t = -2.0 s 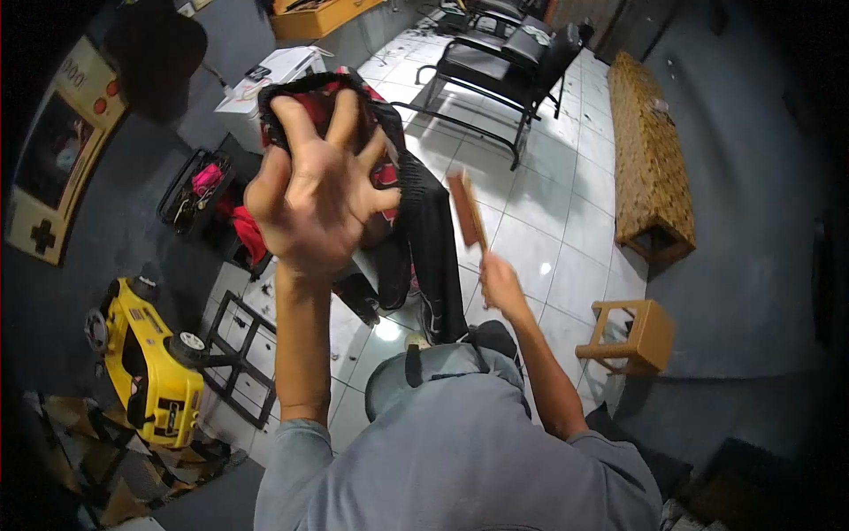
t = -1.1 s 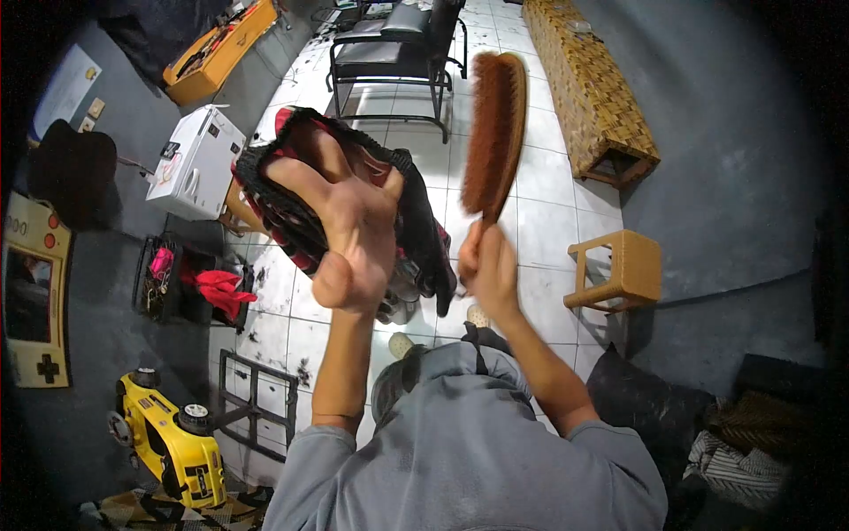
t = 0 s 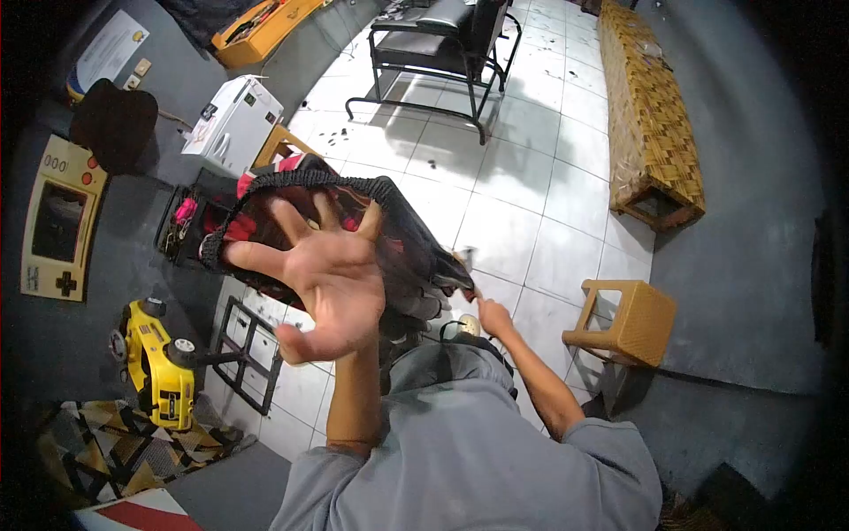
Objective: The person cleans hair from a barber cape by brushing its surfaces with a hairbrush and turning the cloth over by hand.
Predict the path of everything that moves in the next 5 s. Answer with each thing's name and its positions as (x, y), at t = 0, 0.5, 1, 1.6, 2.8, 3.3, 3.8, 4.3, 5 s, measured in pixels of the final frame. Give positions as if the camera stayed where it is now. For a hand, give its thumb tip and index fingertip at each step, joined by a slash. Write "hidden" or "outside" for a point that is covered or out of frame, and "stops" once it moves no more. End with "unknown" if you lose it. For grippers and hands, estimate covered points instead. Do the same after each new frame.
black and red patterned barber cape: (405, 252) (421, 227) (445, 216) (446, 220) (479, 252) (491, 273) (476, 245) (458, 256) (450, 257)
wooden hairbrush: (467, 276) (441, 264) (526, 205) (504, 288) (463, 264) (553, 205) (500, 295) (465, 237) (444, 231)
left hand: (263, 327)/(227, 225) (307, 224)/(306, 135) (415, 198)/(374, 115) (370, 152)/(361, 93) (504, 180)/(475, 101) (502, 230)/(493, 147) (448, 226)/(455, 151) (444, 175)/(461, 156) (422, 222)/(418, 189)
right hand: (475, 301)/(484, 306) (456, 286)/(455, 287) (530, 256)/(512, 272) (523, 312)/(526, 316) (476, 289)/(477, 292) (541, 264)/(520, 274) (501, 310)/(506, 321) (485, 277)/(482, 275) (458, 291)/(459, 285)

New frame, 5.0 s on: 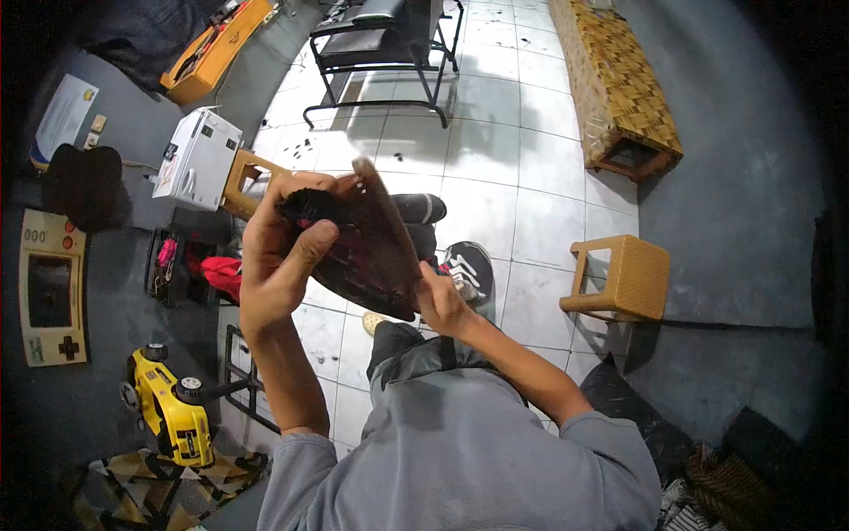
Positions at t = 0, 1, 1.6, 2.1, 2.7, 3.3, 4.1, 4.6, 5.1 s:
black and red patterned barber cape: (365, 259) (289, 309) (280, 297) (286, 296) (196, 284) (151, 354) (142, 356) (162, 350) (161, 347)
wooden hairbrush: (391, 226) (445, 302) (348, 289) (401, 241) (442, 293) (356, 308) (359, 301) (222, 248) (348, 280)
left hand: (327, 230)/(320, 197) (144, 314)/(140, 275) (180, 310)/(173, 262) (147, 294)/(158, 279) (117, 289)/(133, 250) (122, 324)/(118, 266) (115, 332)/(107, 281) (132, 311)/(125, 266) (127, 313)/(118, 283)
right hand: (415, 285)/(419, 277) (459, 308)/(475, 310) (397, 302)/(400, 309) (431, 265)/(431, 275) (453, 303)/(461, 306) (349, 314)/(345, 300) (364, 347)/(363, 341) (243, 296)/(249, 312) (367, 299)/(382, 308)

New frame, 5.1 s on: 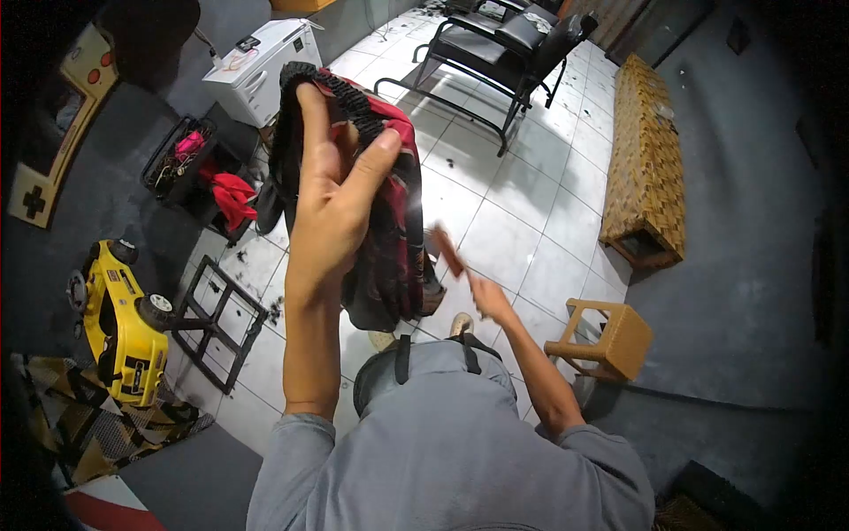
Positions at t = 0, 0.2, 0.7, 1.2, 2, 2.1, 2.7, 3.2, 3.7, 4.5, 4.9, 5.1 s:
black and red patterned barber cape: (391, 226) (418, 240) (449, 236) (453, 236) (357, 205) (345, 226) (357, 309) (387, 307) (411, 243) (424, 287) (434, 323) (431, 328)
wooden hairbrush: (451, 255) (488, 165) (473, 292) (463, 287) (443, 278) (456, 267) (379, 269) (465, 266) (528, 139) (486, 302) (495, 339) (480, 357)
left hand: (393, 135)/(330, 86) (438, 163)/(351, 98) (410, 154)/(297, 99) (428, 153)/(299, 98) (403, 229)/(274, 202) (400, 252)/(297, 213) (353, 322)/(326, 307) (322, 336)/(321, 322) (301, 203)/(311, 182) (357, 368)/(357, 364) (375, 383)/(369, 392) (381, 383)/(375, 388)
right hand: (469, 279)/(472, 293) (495, 230)/(470, 254) (476, 301)/(486, 313) (445, 311)/(448, 317) (455, 297)/(459, 308) (461, 297)/(466, 311) (418, 329)/(421, 315) (493, 313)/(491, 302) (543, 203)/(541, 190) (520, 345)/(506, 328) (513, 371)/(503, 365) (501, 372)/(497, 380)

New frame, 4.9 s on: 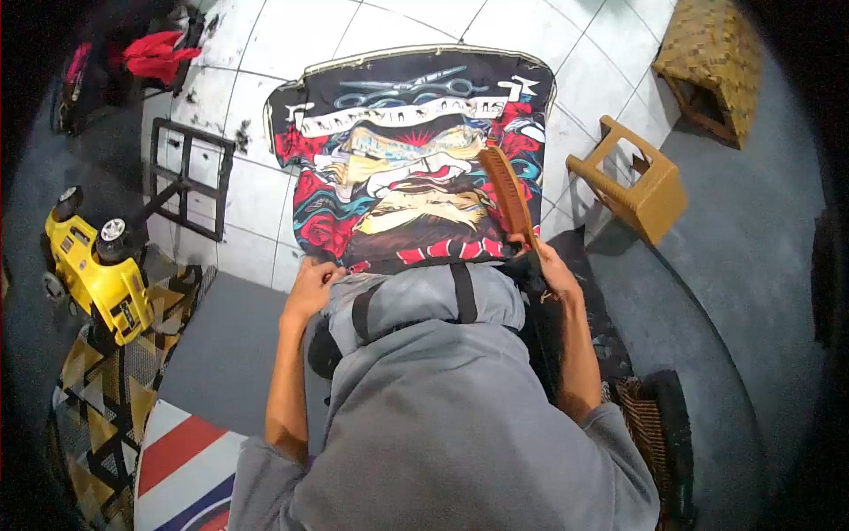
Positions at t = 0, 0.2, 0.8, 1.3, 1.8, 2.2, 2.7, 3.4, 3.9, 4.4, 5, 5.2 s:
black and red patterned barber cape: (418, 170) (414, 173) (418, 175) (417, 169) (419, 145) (416, 129) (406, 146) (456, 243) (478, 262) (457, 267) (400, 196) (500, 189)
wooden hairbrush: (509, 199) (485, 215) (468, 196) (473, 185) (543, 70) (562, 71) (536, 197) (781, 113) (773, 140) hidden (445, 104) (361, 196)
left hand: (339, 270)/(334, 278) (347, 266)/(342, 271) (366, 236)/(360, 249) (361, 240)/(357, 240) (287, 151)/(285, 148) (241, 178)/(242, 165) (328, 291)/(327, 288) (109, 225)/(97, 228) (166, 278)/(142, 258) (82, 253)/(65, 237) (428, 241)/(428, 205) (403, 245)/(431, 232)
right hand: (527, 256)/(515, 239) (511, 249)/(505, 251) (496, 236)/(500, 240) (485, 214)/(489, 218) (532, 132)/(536, 129) (587, 165)/(592, 152) (549, 263)/(555, 247) (752, 217)/(763, 208) (747, 254)/(754, 250) (777, 246)/(782, 240) (472, 258)/(472, 228) (451, 305)/(452, 267)

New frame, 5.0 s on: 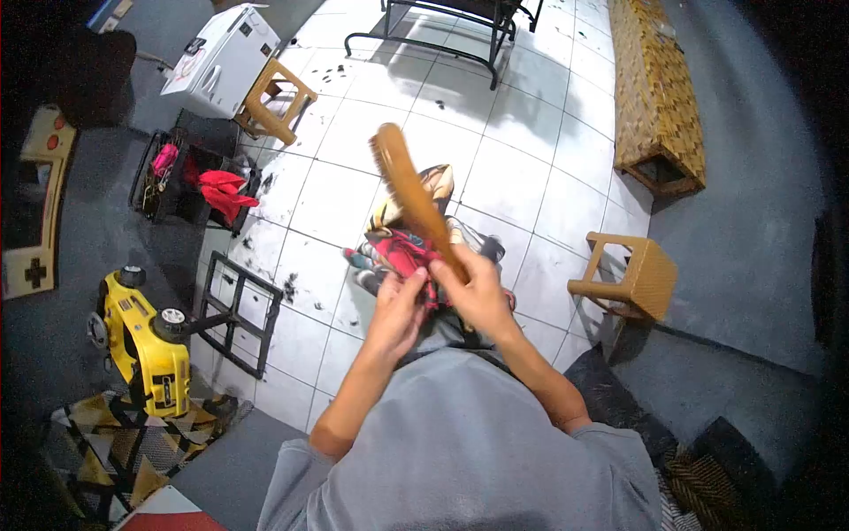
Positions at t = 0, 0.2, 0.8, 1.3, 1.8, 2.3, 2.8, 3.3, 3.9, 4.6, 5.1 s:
black and red patterned barber cape: (405, 246) (447, 233) (463, 225) (404, 203) (330, 172) (366, 256) (392, 248) (361, 238) (307, 264) (296, 276) (289, 270)
wooden hairbrush: (415, 199) (387, 231) (409, 210) (398, 235) (419, 199) (377, 209) (404, 140) (471, 243) (440, 248) (373, 253) (438, 158)
left hand: (421, 271)/(421, 259) (408, 271)/(424, 271) (424, 272)/(433, 264) (302, 173)/(313, 159) (270, 168)/(296, 141) (266, 219)/(301, 195) (365, 201)/(386, 192) (178, 245)/(214, 197) (80, 301)/(104, 230) (151, 250)/(177, 179) (178, 261)/(187, 193)
right hand: (440, 265)/(441, 259) (431, 287)/(431, 272) (458, 276)/(461, 255) (432, 303)/(438, 291) (451, 246)/(449, 259) (429, 245)/(431, 234) (457, 232)/(432, 246) (482, 256)/(488, 261) (455, 262)/(460, 263) (414, 276)/(410, 269) (466, 199)/(463, 230)

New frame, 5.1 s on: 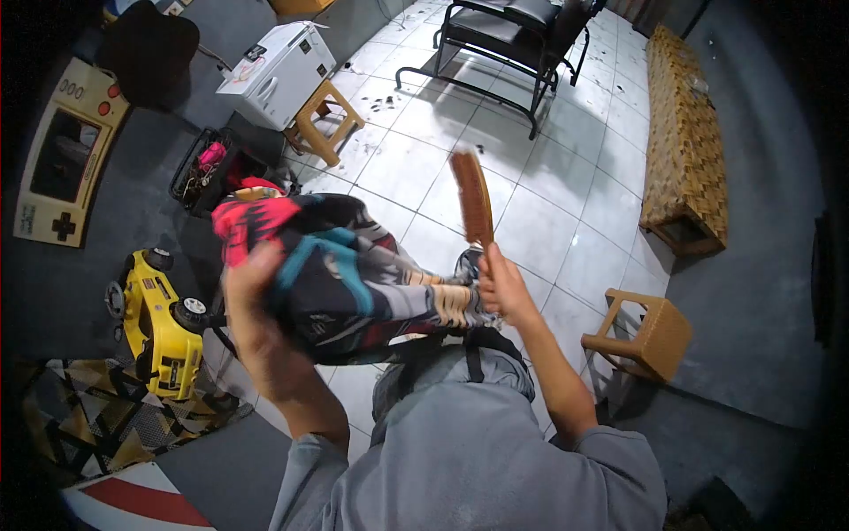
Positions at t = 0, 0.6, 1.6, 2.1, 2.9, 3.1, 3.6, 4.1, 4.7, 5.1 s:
black and red patterned barber cape: (352, 281) (315, 306) (299, 307) (244, 282) (310, 267) (332, 291) (519, 328) (634, 362) (649, 375) (665, 372)
wooden hairbrush: (475, 206) (491, 294) (463, 233) (460, 334) (451, 330) (480, 285) (480, 302) (648, 272) (585, 319) (629, 313)
left hand: (261, 255)/(273, 201) (196, 249)/(231, 219) (256, 242)/(266, 236) (200, 225)/(213, 218) (278, 195)/(299, 197) (299, 228)/(317, 236) (494, 274)/(499, 230) (615, 340)/(625, 324) (636, 342)/(646, 327) (669, 350)/(687, 317)
right hand: (495, 246)/(489, 273) (498, 304)/(507, 313) (486, 271)/(480, 296) (472, 345)/(480, 350) (463, 349)/(466, 347) (487, 309)/(483, 326) (498, 345)/(496, 335) (640, 330)/(617, 349) (586, 345)/(582, 352) (637, 364)/(610, 359)

